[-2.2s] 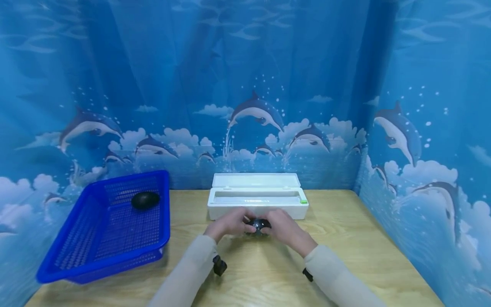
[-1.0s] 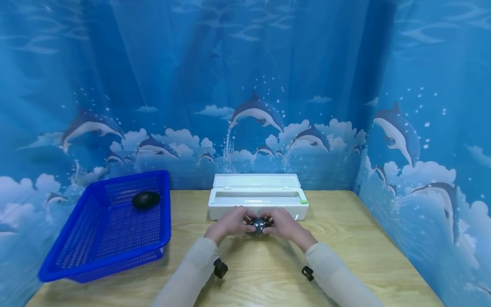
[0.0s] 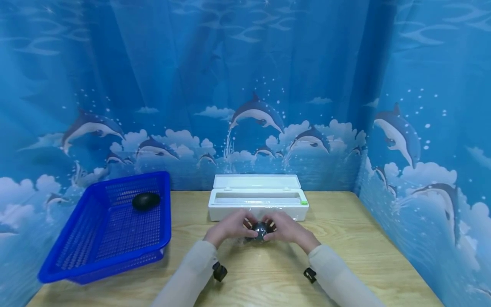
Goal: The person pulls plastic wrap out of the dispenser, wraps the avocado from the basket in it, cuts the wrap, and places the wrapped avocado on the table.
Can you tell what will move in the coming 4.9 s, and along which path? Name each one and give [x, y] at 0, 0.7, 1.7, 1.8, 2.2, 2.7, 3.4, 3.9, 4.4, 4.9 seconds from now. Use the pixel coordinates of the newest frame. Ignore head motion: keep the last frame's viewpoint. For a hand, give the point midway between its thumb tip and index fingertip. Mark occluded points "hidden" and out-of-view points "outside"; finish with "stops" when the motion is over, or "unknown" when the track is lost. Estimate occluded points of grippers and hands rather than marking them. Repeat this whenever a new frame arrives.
dark avocado: [259, 231] [259, 235] [260, 240] stops
left hand: [258, 232] [258, 231] [254, 228] [254, 227] [248, 221] [245, 218] [244, 215] [246, 213] [254, 208] [272, 200]
right hand: [261, 232] [262, 233] [263, 239] [264, 237] [283, 219] [304, 206] [300, 203] stops

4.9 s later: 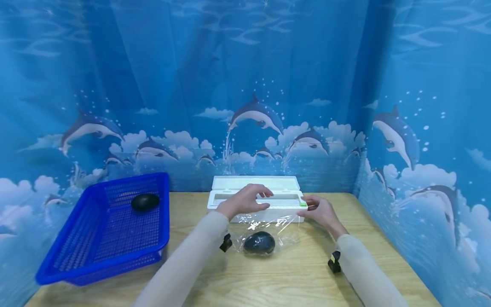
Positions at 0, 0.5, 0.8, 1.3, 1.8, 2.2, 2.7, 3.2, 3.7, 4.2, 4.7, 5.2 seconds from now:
green slide cutter: [303, 204] [303, 204] [303, 204] [303, 204] [303, 206] [301, 204] [300, 205] [299, 204] [297, 204] [285, 205] hidden hidden
left hand: [271, 202] [287, 202] [295, 203] [299, 204] [299, 207] [298, 207] [297, 208] [295, 208] [292, 207] [284, 208] [284, 209] [270, 210]

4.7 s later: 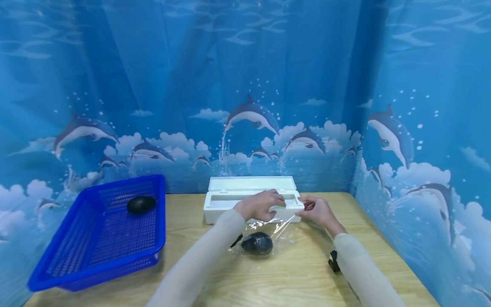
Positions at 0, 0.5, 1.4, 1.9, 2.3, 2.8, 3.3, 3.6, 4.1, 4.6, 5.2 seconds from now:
clear plastic wrap sheet: [262, 234] [262, 234] [262, 234] [262, 234] [262, 234] [262, 234] [262, 234] [262, 234] [256, 236] [261, 238] [259, 245]
left hand: [281, 210] [267, 211] [245, 211] [233, 211] [225, 210] [214, 209] [214, 208] [216, 208] [259, 237] [265, 249] [264, 255]

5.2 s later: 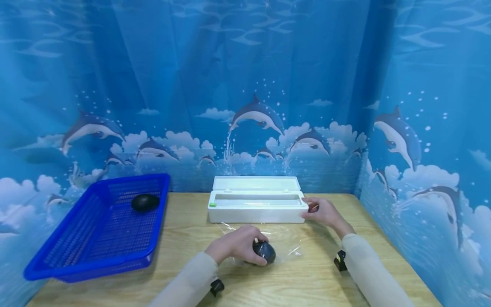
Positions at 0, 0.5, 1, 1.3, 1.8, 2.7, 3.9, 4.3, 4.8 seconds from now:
clear plastic wrap sheet: [268, 244] [266, 245] [264, 243] [264, 244] [263, 244] [259, 247] stops
left hand: [268, 255] [267, 253] [265, 252] [265, 253] [266, 253] [262, 250] [256, 246] stops
right hand: [302, 209] [292, 206] [275, 231] [274, 239] [270, 245] [265, 252] [263, 251] [261, 248] [262, 246]

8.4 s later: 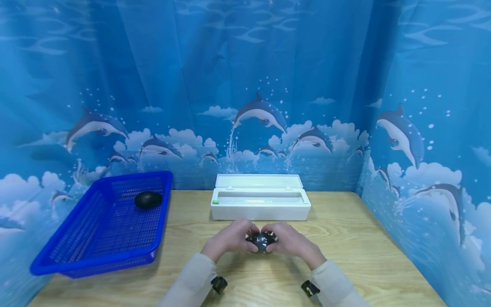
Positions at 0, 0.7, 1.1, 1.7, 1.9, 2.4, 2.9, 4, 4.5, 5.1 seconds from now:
clear plastic wrap sheet: [261, 242] [262, 244] [263, 243] [262, 240] [263, 241] [266, 244] [267, 250] [263, 256] [259, 257] [258, 260]
left hand: [259, 245] [259, 246] [260, 242] [259, 240] [259, 239] [260, 239] [257, 239] [260, 235] stops
right hand: [264, 243] [264, 246] [265, 239] [264, 235] [266, 234] [267, 233] [265, 238] [265, 239] [266, 242] [260, 238]

